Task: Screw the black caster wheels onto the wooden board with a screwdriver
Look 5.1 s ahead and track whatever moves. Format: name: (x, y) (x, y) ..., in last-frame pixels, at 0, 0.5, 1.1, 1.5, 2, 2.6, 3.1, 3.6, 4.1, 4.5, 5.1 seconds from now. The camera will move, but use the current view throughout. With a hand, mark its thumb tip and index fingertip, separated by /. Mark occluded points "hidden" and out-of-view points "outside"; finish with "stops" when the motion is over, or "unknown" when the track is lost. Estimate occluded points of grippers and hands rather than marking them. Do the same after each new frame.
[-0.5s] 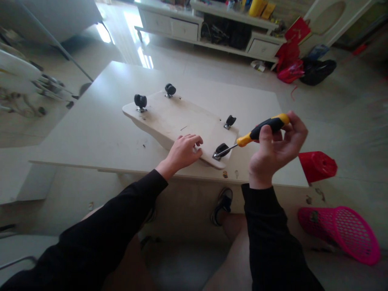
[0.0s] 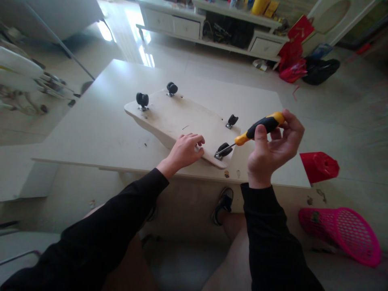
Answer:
yellow and black screwdriver: (250, 134) (249, 136) (249, 136) (250, 137) (246, 136) (243, 134) (240, 132) stops
left hand: (200, 149)/(203, 147) (200, 150)/(203, 148) (200, 156)/(203, 150) stops
right hand: (259, 126)/(279, 112) (258, 126)/(279, 114) (259, 128)/(281, 114) (259, 128)/(283, 114) (252, 128)/(277, 114) (248, 126)/(267, 113) (256, 124)/(266, 112) (250, 122)/(261, 110) (253, 122)/(264, 111) (251, 123)/(263, 112) (246, 125)/(263, 111)

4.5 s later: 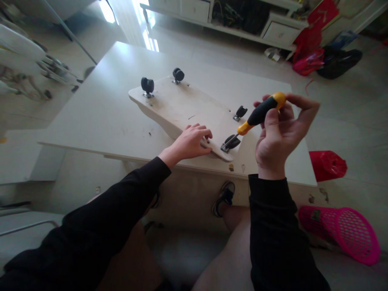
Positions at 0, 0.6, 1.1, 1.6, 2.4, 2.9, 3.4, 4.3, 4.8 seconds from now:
yellow and black screwdriver: (252, 121) (253, 121) (253, 122) (255, 123) (281, 122) (277, 131) (274, 131) (255, 124) (252, 124)
small dark screw: (150, 133) (150, 133) (150, 133) (150, 133) (150, 133) (150, 133) (166, 135) (204, 138) (203, 139)
left hand: (208, 149)/(210, 142) (208, 149)/(210, 142) (209, 149)/(210, 142) (208, 149)/(210, 142) (197, 132)/(198, 127) (150, 133)/(146, 131) unknown
right hand: (268, 111)/(283, 99) (262, 114)/(284, 98) (266, 116)/(286, 93) (265, 111)/(286, 95) (304, 115)/(321, 113) (298, 127)/(301, 131) (297, 127)/(299, 130) (275, 115)/(288, 114) (272, 115)/(285, 113)

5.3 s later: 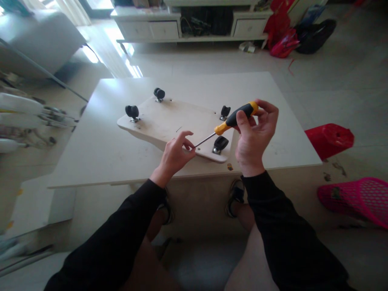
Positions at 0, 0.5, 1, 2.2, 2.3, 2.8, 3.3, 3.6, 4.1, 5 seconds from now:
yellow and black screwdriver: (228, 124) (233, 122) (235, 122) (254, 121) (253, 122) (251, 122) (252, 122) (251, 122) (248, 123) (242, 121)
small dark screw: (194, 148) (193, 145) (193, 143) (225, 152) (224, 152) (223, 152) stops
left hand: (192, 149)/(193, 136) (191, 146)/(189, 134) (192, 147)/(190, 134) (196, 150)/(197, 141) (196, 150)/(197, 141) (196, 150)/(197, 140) (197, 150)/(197, 141) (197, 150)/(197, 140) (198, 152)/(198, 142) (199, 157)/(201, 145)
right hand: (237, 115)/(254, 103) (242, 115)/(259, 104) (246, 114)/(262, 104) (260, 109)/(281, 93) (260, 110)/(281, 93) (255, 113)/(279, 93) (257, 113)/(280, 94) (257, 113)/(280, 94) (249, 112)/(270, 94) (238, 113)/(254, 92)

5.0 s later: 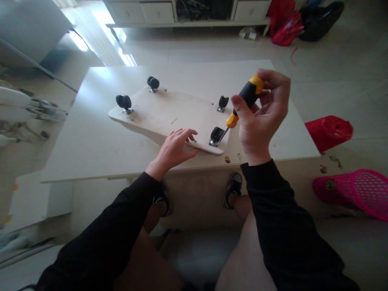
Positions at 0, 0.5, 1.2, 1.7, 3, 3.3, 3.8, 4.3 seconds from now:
yellow and black screwdriver: (238, 109) (242, 112) (233, 114) (234, 116) (236, 114) (237, 116) (234, 115) (265, 98)
small dark screw: (217, 145) (215, 144) (210, 145) (208, 146) (211, 145) (211, 145) (210, 145) hidden
right hand: (234, 100)/(253, 75) (249, 99)/(264, 81) (242, 102)/(257, 83) (234, 102)/(257, 86) (243, 106)/(259, 78) (233, 106)/(259, 83) (235, 104)/(257, 82) (283, 82)/(324, 52)

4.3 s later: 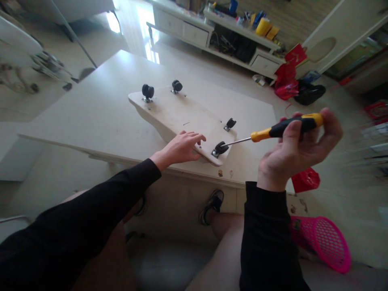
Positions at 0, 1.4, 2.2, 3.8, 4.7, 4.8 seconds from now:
yellow and black screwdriver: (272, 132) (182, 219) (184, 222) (177, 215) (178, 211) (178, 211)
left hand: (197, 154)/(204, 143) (172, 213)/(176, 203) (190, 224)/(185, 224) (167, 198)/(163, 201) (177, 206)/(173, 202) (177, 205)/(173, 203)
right hand: (287, 125)/(315, 117) (188, 225)/(195, 216) (184, 224)/(190, 221) (180, 224)/(186, 213) (184, 220)/(191, 212) unknown

